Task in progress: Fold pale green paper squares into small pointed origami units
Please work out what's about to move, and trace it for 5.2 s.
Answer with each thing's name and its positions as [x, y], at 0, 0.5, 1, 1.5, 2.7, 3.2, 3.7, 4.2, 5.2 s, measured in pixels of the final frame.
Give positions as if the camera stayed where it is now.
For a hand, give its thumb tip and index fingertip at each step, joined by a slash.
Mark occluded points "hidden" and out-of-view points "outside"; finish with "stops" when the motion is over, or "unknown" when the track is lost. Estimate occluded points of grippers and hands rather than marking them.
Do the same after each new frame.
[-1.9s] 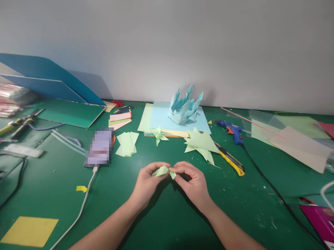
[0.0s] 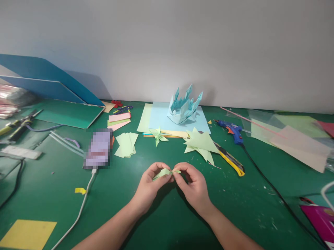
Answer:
pale green pointed origami unit: [166, 173] [167, 173] [166, 172] [167, 172] [167, 170] [170, 172] [169, 173] [165, 168] [164, 166]
left hand: [172, 174]/[168, 172] [174, 174]/[167, 171] [173, 174]/[164, 168] [169, 175]/[167, 170] [171, 171]/[162, 164] [172, 172]/[162, 165] [172, 171]/[163, 165] [169, 167]/[157, 161] [166, 164]/[154, 160]
right hand: [176, 172]/[174, 176] [174, 171]/[173, 173] [173, 171]/[172, 173] [172, 177]/[169, 167] [176, 173]/[174, 178] [170, 171]/[173, 172] [170, 172]/[170, 172] [166, 178]/[168, 169] [167, 176]/[168, 175]

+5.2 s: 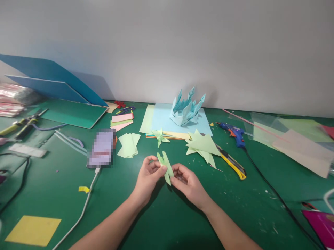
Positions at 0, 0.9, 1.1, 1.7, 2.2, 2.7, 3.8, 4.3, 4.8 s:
pale green pointed origami unit: [166, 167] [169, 173] [165, 169] [165, 170] [166, 169] [167, 170] stops
left hand: [168, 166]/[157, 161] [172, 174]/[162, 164] [168, 173]/[160, 164] [172, 173]/[163, 164] [172, 172]/[160, 165] [172, 172]/[158, 165] [174, 174]/[163, 164] [176, 178]/[169, 169] [174, 177]/[170, 169]
right hand: [169, 177]/[170, 176] [172, 171]/[175, 183] [166, 182]/[170, 172] [173, 176]/[169, 173] [173, 177]/[169, 175] [169, 174]/[173, 171] [174, 173]/[170, 171] [175, 172]/[173, 176] [174, 172]/[173, 168]

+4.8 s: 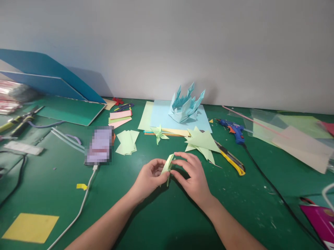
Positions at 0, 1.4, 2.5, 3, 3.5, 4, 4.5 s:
pale green pointed origami unit: [168, 168] [170, 167] [167, 170] [167, 174] stops
left hand: [173, 173]/[169, 166] [171, 166]/[166, 164] [162, 166]/[165, 172] [165, 169]/[168, 173] [166, 177]/[167, 173] [164, 172]/[166, 174] [164, 172]/[166, 175]
right hand: [172, 169]/[172, 165] [177, 168]/[175, 171] [174, 168]/[170, 172] [174, 168]/[171, 172] [174, 169]/[172, 173] stops

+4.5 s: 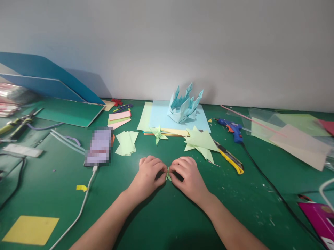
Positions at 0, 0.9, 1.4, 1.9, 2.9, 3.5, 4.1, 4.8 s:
pale green pointed origami unit: [168, 175] [168, 175] [154, 136] [155, 123] [156, 128] stops
pale green creased paper square: [204, 141] [204, 141] [200, 141] [197, 141] [163, 173] [165, 168] [164, 172] [168, 166]
left hand: [163, 172]/[166, 175] [158, 170]/[165, 176] [149, 143]/[152, 146] [150, 122]/[152, 124] [163, 158]/[163, 158] [155, 152]/[152, 157] [157, 157]/[155, 161] [162, 159]/[159, 151]
right hand: [171, 171]/[170, 175] [172, 168]/[170, 174] [199, 144]/[204, 131] [201, 143]/[204, 131] [179, 166]/[170, 177] [179, 169]/[168, 172] [170, 177]/[164, 179] [173, 170]/[172, 172]

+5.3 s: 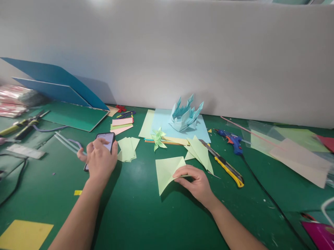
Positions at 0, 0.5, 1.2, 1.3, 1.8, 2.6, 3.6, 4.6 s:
pale green creased paper square: [170, 174] [169, 173] [170, 172] [170, 173] [171, 167] [170, 165] [171, 176] [174, 176]
left hand: [115, 143]/[107, 141] [126, 147]/[126, 148] [167, 174]/[170, 174] [167, 175]/[169, 175] [172, 183]/[173, 177] [166, 174]/[164, 180] [167, 174]/[163, 179] [169, 176]/[170, 182]
right hand: [174, 177]/[174, 180] [174, 178]/[173, 182] [175, 182]/[171, 182] [175, 181]/[171, 182] [178, 170]/[177, 171] [177, 171]/[175, 169] [171, 177]/[171, 169] [173, 173]/[171, 172]

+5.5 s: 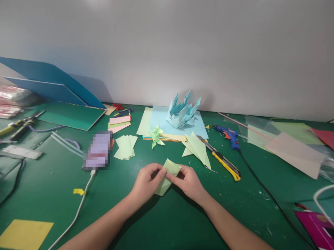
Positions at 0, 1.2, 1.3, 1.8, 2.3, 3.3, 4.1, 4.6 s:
pale green creased paper square: [167, 176] [167, 184] [167, 184] [167, 185] [167, 185] [165, 176] [157, 168] [158, 167]
left hand: [165, 169]/[164, 178] [166, 174]/[160, 181] [165, 174]/[160, 181] [165, 174]/[159, 182] [166, 173]/[159, 184] [162, 166]/[156, 179] [153, 158]/[146, 171] [152, 158]/[147, 170]
right hand: [165, 175]/[166, 175] [171, 167]/[171, 173] [171, 167]/[171, 173] [172, 167]/[171, 173] [171, 167]/[171, 172] [168, 167]/[177, 177] [160, 178]/[162, 183] [151, 194]/[156, 202]

